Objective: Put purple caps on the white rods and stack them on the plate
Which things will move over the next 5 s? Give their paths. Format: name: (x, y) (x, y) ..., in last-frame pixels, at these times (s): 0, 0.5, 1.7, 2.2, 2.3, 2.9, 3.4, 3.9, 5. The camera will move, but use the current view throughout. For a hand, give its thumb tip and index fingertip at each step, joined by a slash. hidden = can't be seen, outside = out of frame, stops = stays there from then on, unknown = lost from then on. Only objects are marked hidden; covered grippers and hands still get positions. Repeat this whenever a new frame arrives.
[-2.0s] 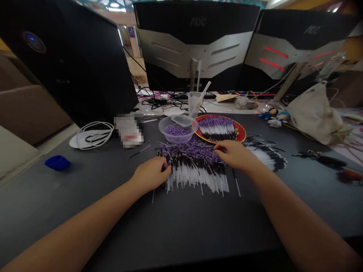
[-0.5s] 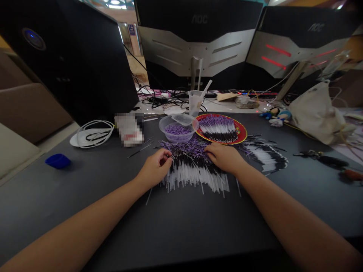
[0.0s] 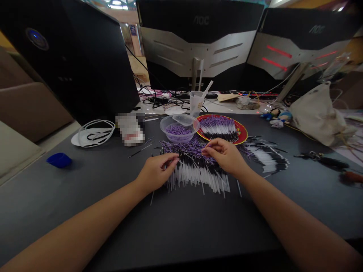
bunch of white rods with black ends: (170, 162) (181, 166) (183, 169) (182, 171) (181, 170) (176, 167) (178, 167) (179, 168) (179, 170)
small purple cap: (204, 151) (198, 157) (189, 167) (187, 168) hidden hidden hidden hidden hidden
left hand: (176, 162)/(178, 156) (182, 169)/(181, 170) (181, 173)/(184, 174) (181, 172)/(181, 175) (180, 171)/(180, 173) (178, 167)/(181, 165) (178, 169)/(181, 165) (179, 172)/(183, 167) (177, 173)/(189, 167)
right hand: (206, 149)/(208, 148) (197, 159)/(201, 158) (195, 166)/(192, 166) (191, 165)/(189, 166) (192, 166)/(188, 166) (217, 151)/(211, 149) (211, 150)/(209, 150) (211, 152)/(207, 150) (208, 147)/(208, 148)

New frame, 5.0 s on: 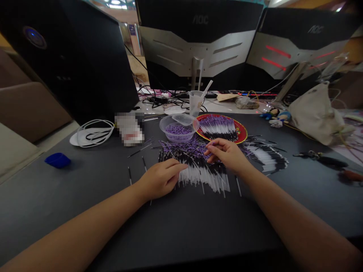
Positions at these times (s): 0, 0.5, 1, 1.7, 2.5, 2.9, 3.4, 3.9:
bunch of white rods with black ends: (179, 170) (175, 169) (173, 170) (170, 173) (176, 171) (177, 171) (176, 165) (180, 169)
small purple cap: hidden hidden hidden (209, 150) (193, 168) (189, 166) hidden hidden
left hand: (177, 173)/(189, 167) (178, 169)/(186, 162) (177, 168)/(186, 163) (178, 170)/(186, 163) (185, 171)/(187, 171) (185, 171)/(187, 169) (180, 166)/(187, 155) (183, 171)/(190, 161)
right hand: (208, 147)/(208, 148) (213, 149)/(208, 147) (212, 159)/(209, 159) (209, 152)/(206, 149) (192, 172)/(195, 168) (192, 167)/(189, 167) (205, 151)/(203, 146) (206, 148)/(208, 147)

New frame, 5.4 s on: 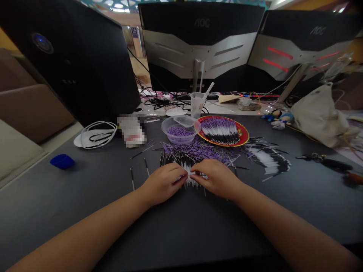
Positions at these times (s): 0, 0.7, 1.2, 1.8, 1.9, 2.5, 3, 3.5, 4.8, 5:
bunch of white rods with black ends: (185, 175) (174, 169) (170, 167) (168, 169) (165, 164) hidden hidden hidden hidden hidden
bunch of white rods with black ends: hidden hidden hidden hidden hidden (153, 179) (149, 173) (158, 176) (175, 170) (178, 169)
left hand: (186, 179)/(189, 177) (181, 167)/(185, 163) (178, 165)/(182, 156) (176, 166)/(182, 163) (171, 159)/(176, 156) (158, 197)/(157, 167) (152, 170)/(145, 171) (161, 170)/(155, 174) (182, 170)/(185, 164) (184, 171)/(184, 170)
right hand: (192, 177)/(190, 174) (191, 174)/(187, 173) (209, 145)/(209, 149) (226, 124)/(226, 126) (224, 129)/(223, 132) (215, 147)/(216, 154) (216, 150)/(216, 156) (210, 156)/(210, 157) (200, 161)/(199, 161) (199, 163)/(198, 162)

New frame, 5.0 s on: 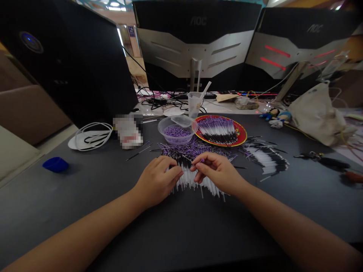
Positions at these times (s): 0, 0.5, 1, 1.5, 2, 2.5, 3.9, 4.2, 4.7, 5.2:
bunch of white rods with black ends: (175, 171) (181, 176) (182, 180) (182, 174) (176, 169) (182, 172) (180, 173) (182, 171) (178, 170) (160, 165)
small purple cap: (193, 164) (187, 173) (191, 177) (193, 172) hidden hidden hidden hidden hidden hidden
small purple cap: hidden hidden hidden hidden hidden (204, 154) (200, 159) (192, 165) (196, 166) hidden
left hand: (180, 173)/(181, 172) (181, 179)/(182, 177) (181, 183)/(183, 182) (180, 178)/(182, 175) (176, 172)/(183, 168) (178, 178)/(187, 171) (179, 178)/(186, 167) (179, 178)/(185, 166) (175, 173)/(181, 169) (166, 163)/(170, 161)
right hand: (195, 165)/(194, 164) (193, 170)/(190, 171) (194, 177)/(190, 180) (196, 173)/(191, 172) (203, 156)/(202, 157) (205, 155)/(205, 157) (203, 158)/(204, 157) (195, 171)/(190, 156) (201, 168)/(195, 162) (198, 181)/(192, 182)

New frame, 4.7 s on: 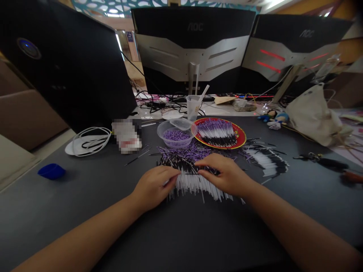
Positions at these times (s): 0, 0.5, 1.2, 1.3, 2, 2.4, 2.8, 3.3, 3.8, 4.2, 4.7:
bunch of white rods with black ends: (179, 175) (160, 169) (174, 178) (167, 172) (157, 169) hidden hidden hidden hidden hidden hidden
bunch of white rods with black ends: hidden hidden hidden hidden hidden (159, 168) (160, 170) (163, 176) (172, 166) (174, 168) (175, 169)
left hand: (176, 177)/(181, 173) (166, 168)/(170, 165) (180, 177)/(187, 167) (173, 168)/(176, 163) (159, 166)/(156, 172) (165, 163)/(159, 173) (165, 169)/(158, 178) (170, 174)/(170, 176) (167, 173)/(177, 169) (168, 174)/(178, 169) (167, 173)/(181, 165)
right hand: (202, 172)/(195, 166) (200, 186)/(193, 187) (197, 171)/(198, 173) (206, 152)/(206, 155) (222, 127)/(221, 129) (210, 158)/(208, 160) (209, 162)/(204, 161) (208, 164)/(205, 164) (208, 165)/(205, 166) (207, 165)/(205, 165) (209, 161)/(202, 161)

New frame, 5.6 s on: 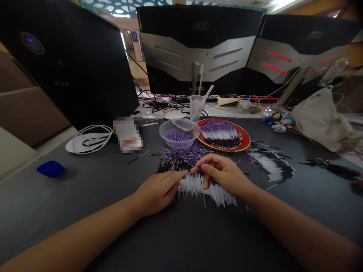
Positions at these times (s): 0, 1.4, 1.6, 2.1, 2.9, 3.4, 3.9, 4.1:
bunch of white rods with black ends: (184, 175) (184, 177) (180, 174) (181, 177) (181, 182) (173, 185) (171, 185) (178, 181)
small purple cap: (192, 171) (192, 175) (194, 178) (199, 182) (198, 187) (188, 205) hidden hidden
right hand: (200, 166)/(198, 166) (195, 174)/(190, 175) (208, 160)/(203, 160) (208, 173)/(209, 173) (210, 166)/(211, 166) (209, 159)/(204, 153) (202, 161)/(206, 159) (204, 159)/(208, 156)

